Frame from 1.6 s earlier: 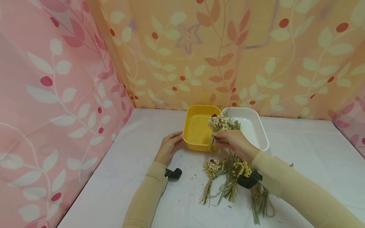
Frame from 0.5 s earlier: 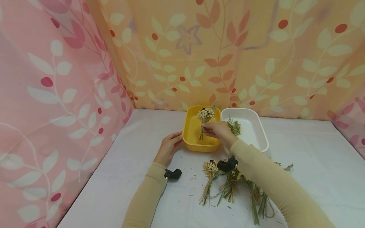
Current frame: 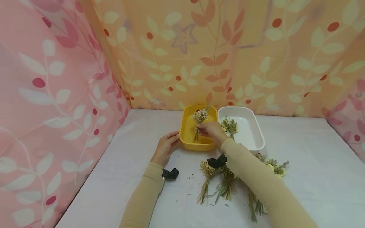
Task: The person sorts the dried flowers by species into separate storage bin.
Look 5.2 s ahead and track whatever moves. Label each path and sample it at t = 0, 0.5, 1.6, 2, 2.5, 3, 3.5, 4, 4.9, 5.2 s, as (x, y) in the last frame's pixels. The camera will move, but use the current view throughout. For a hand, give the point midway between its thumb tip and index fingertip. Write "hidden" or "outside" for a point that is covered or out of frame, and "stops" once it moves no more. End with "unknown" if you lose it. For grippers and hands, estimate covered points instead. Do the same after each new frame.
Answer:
cream dried flower bunch with red bud: (198, 120) (195, 121) (194, 125) (193, 126) (193, 127) stops
right hand: (197, 126) (193, 126) (192, 131) (192, 131) (192, 132) (192, 133) (193, 134) (193, 132) (204, 143) (207, 152)

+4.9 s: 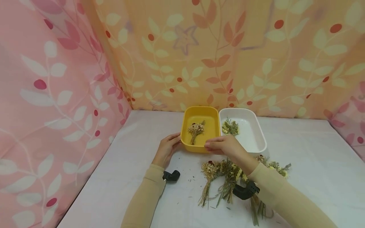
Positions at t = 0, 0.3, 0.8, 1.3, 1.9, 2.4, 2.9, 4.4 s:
right hand: (206, 144) (209, 153) (213, 164) (213, 180) (210, 188) (207, 188) (206, 187) (200, 180)

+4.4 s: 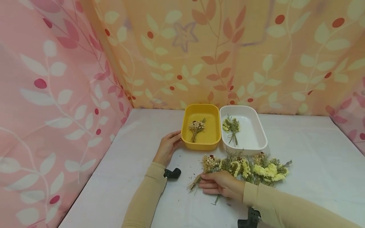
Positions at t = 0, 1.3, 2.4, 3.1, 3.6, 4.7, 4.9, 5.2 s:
cream dried flower bunch with red bud: (206, 170) (204, 163) (203, 163) (206, 159) (207, 153) (208, 137) (208, 130) (207, 125)
right hand: (201, 178) (195, 166) (196, 171) (201, 168) (203, 164) (205, 148) (206, 140) (205, 133)

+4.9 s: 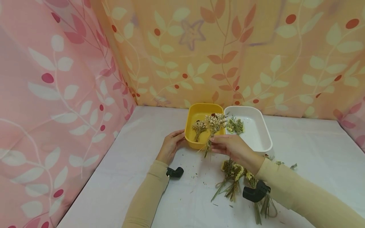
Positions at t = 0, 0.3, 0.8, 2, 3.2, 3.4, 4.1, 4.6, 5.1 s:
cream dried flower bunch with red bud: (213, 130) (211, 125) (211, 118) (206, 116) (203, 122) stops
right hand: (210, 140) (209, 133) (209, 125) (203, 122) (201, 128) (201, 129) (202, 128) (206, 126) (215, 135)

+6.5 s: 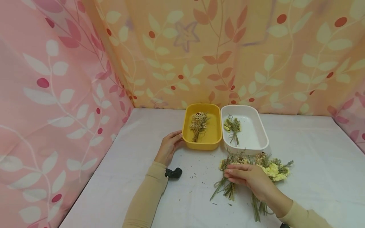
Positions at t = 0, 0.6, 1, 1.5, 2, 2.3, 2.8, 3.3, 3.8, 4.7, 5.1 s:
yellow and green dried flower bunch: (225, 170) (225, 170) (225, 170) (225, 171) (225, 164) (225, 163) (226, 162) (226, 162) (226, 162) (222, 163) (224, 159)
right hand: (227, 169) (226, 183) (226, 186) (223, 184) (220, 176) (221, 176) (221, 173) (221, 171) (218, 170) (218, 173) (219, 169)

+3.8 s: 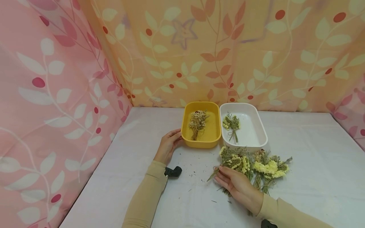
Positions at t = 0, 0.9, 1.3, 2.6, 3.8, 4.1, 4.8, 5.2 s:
yellow and green dried flower bunch: (225, 160) (221, 161) (223, 157) (236, 127) (243, 117) (242, 118) (237, 124) (236, 125)
right hand: (217, 168) (217, 171) (218, 168) (235, 135) (243, 122) (243, 123) (239, 127) (238, 128)

